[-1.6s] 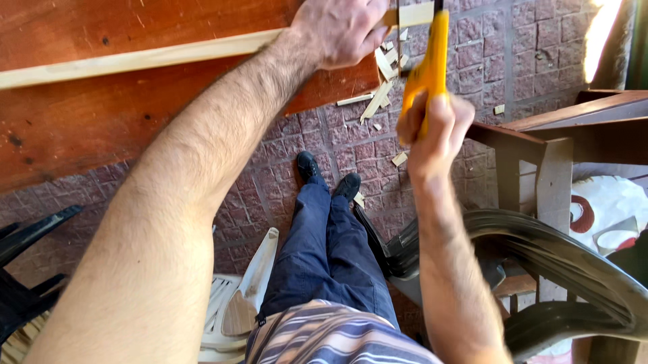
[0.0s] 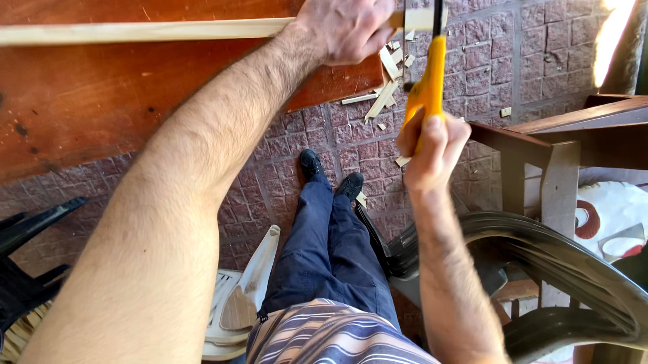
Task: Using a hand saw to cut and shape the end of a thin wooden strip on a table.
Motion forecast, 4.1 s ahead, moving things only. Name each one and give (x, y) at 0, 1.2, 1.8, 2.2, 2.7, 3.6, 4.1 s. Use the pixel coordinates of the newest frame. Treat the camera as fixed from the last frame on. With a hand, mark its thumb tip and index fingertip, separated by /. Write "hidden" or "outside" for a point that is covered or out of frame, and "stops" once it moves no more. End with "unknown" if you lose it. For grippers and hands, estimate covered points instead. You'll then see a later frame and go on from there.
yellow-handled hacksaw: (433, 67) (587, 79) (545, 101) (497, 102) (443, 99) (432, 11) (437, 13)
long thin wooden strip: (208, 30) (218, 49) (227, 62) (218, 55) (210, 58) stops
left hand: (397, 30)/(386, 11) (396, 31)/(383, 17) (391, 8)/outside (386, 20)/outside (385, 18)/outside (387, 24)/outside (386, 26)/(373, 7)
right hand: (432, 121)/(408, 152) (563, 152)/(520, 175) (537, 171)/(505, 193) (495, 162)/(473, 190) (446, 148)/(428, 176) (435, 67)/(416, 113) (444, 73)/(417, 122)

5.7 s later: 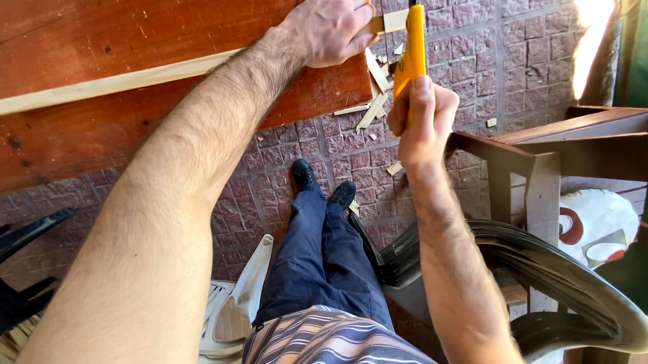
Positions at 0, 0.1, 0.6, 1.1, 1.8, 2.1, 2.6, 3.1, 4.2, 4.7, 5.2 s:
yellow-handled hacksaw: (415, 34) (419, 96) (415, 105) (417, 102) (419, 110) (417, 104) (412, 68) (414, 48) (411, 105) (413, 66) (444, 53)
right hand: (421, 97)/(397, 141) (419, 137)/(402, 178) (414, 143)/(400, 183) (420, 142)/(405, 182) (424, 150)/(410, 187) (416, 142)/(403, 182) (410, 113)/(389, 157) (420, 99)/(398, 146) (411, 140)/(394, 178) (414, 115)/(396, 153) (447, 110)/(421, 147)

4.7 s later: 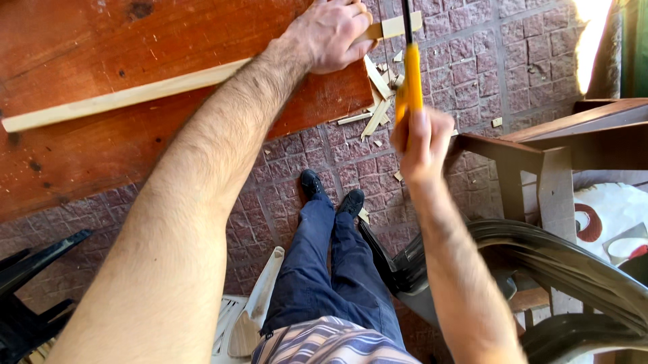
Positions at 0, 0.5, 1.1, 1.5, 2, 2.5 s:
yellow-handled hacksaw: (413, 69) (443, 54) (514, 115) (471, 123) (429, 125) (430, 130)
long thin wooden strip: (213, 76) (213, 81) (226, 91) (217, 97) (220, 101) (221, 101)
left hand: (373, 48)/(364, 31) (374, 47)/(358, 38) (373, 55)/(363, 39) (369, 57)/(365, 45) (371, 55)/(367, 34) (374, 56)/(364, 36)
right hand: (418, 115)/(402, 155) (450, 108)/(427, 146) (515, 174)/(484, 202) (478, 176)/(452, 203) (439, 168)/(424, 197) (435, 173)/(421, 197)

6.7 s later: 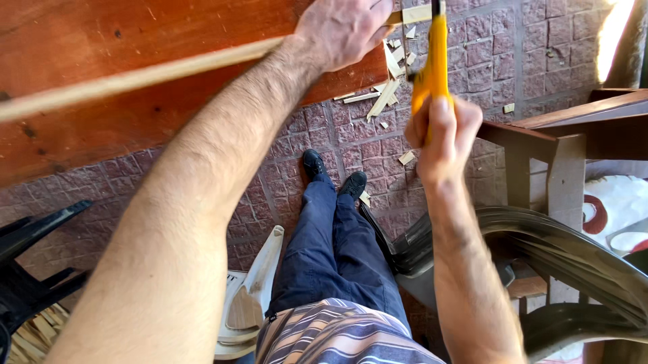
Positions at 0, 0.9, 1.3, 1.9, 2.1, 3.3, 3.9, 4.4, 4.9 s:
yellow-handled hacksaw: (437, 45) (440, 83) (445, 142) (439, 85) (447, 77) (441, 131) (431, 94) (430, 71) (434, 63)
long thin wooden strip: (211, 61) (218, 71) (218, 65) (222, 73) (223, 68) (216, 68) (200, 61) (207, 66) (215, 61)
right hand: (437, 105)/(420, 144) (439, 123)/(425, 163) (447, 162)/(431, 197) (441, 123)/(425, 163) (444, 124)/(429, 163) (444, 156)/(430, 191) (436, 138)/(415, 176) (434, 121)/(415, 164) (432, 119)/(415, 162)

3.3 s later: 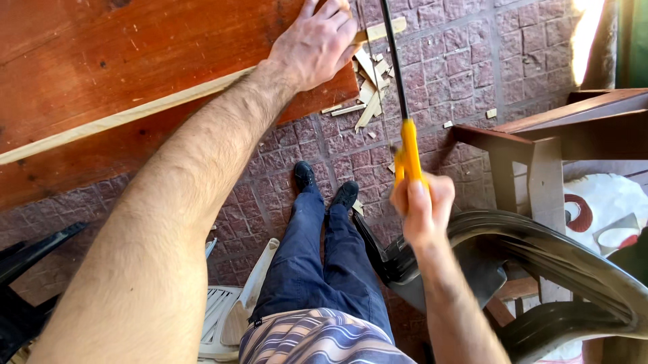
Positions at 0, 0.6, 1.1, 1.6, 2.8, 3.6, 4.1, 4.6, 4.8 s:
yellow-handled hacksaw: (409, 143) (398, 108) (393, 88) (398, 80) (409, 133) (403, 146) (399, 126) (392, 120) (402, 38)
long thin wooden strip: (197, 91) (182, 85) (189, 89) (196, 84) (203, 84) (194, 81) (197, 84) (192, 80) (186, 74)
right hand: (412, 166)/(404, 199) (404, 149)/(390, 185) (400, 134)/(388, 174) (400, 132)/(389, 172) (410, 161)/(399, 193) (406, 169)/(395, 204) (403, 154)/(391, 189) (397, 150)/(384, 184) (404, 95)/(384, 139)

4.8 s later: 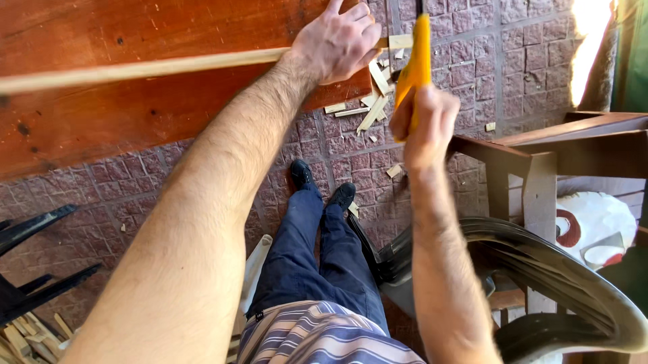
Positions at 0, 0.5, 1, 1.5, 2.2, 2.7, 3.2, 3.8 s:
yellow-handled hacksaw: (421, 43) (417, 87) (526, 119) (422, 117) (408, 128) (416, 139) (419, 145) (417, 179)
long thin wooden strip: (202, 63) (204, 66) (213, 81) stops
right hand: (418, 98)/(395, 139) (415, 130)/(394, 159) (507, 184)/(472, 203) (432, 160)/(411, 186) (414, 171)/(397, 194) (418, 173)/(399, 198) (422, 175)/(402, 207) (420, 200)/(402, 228)

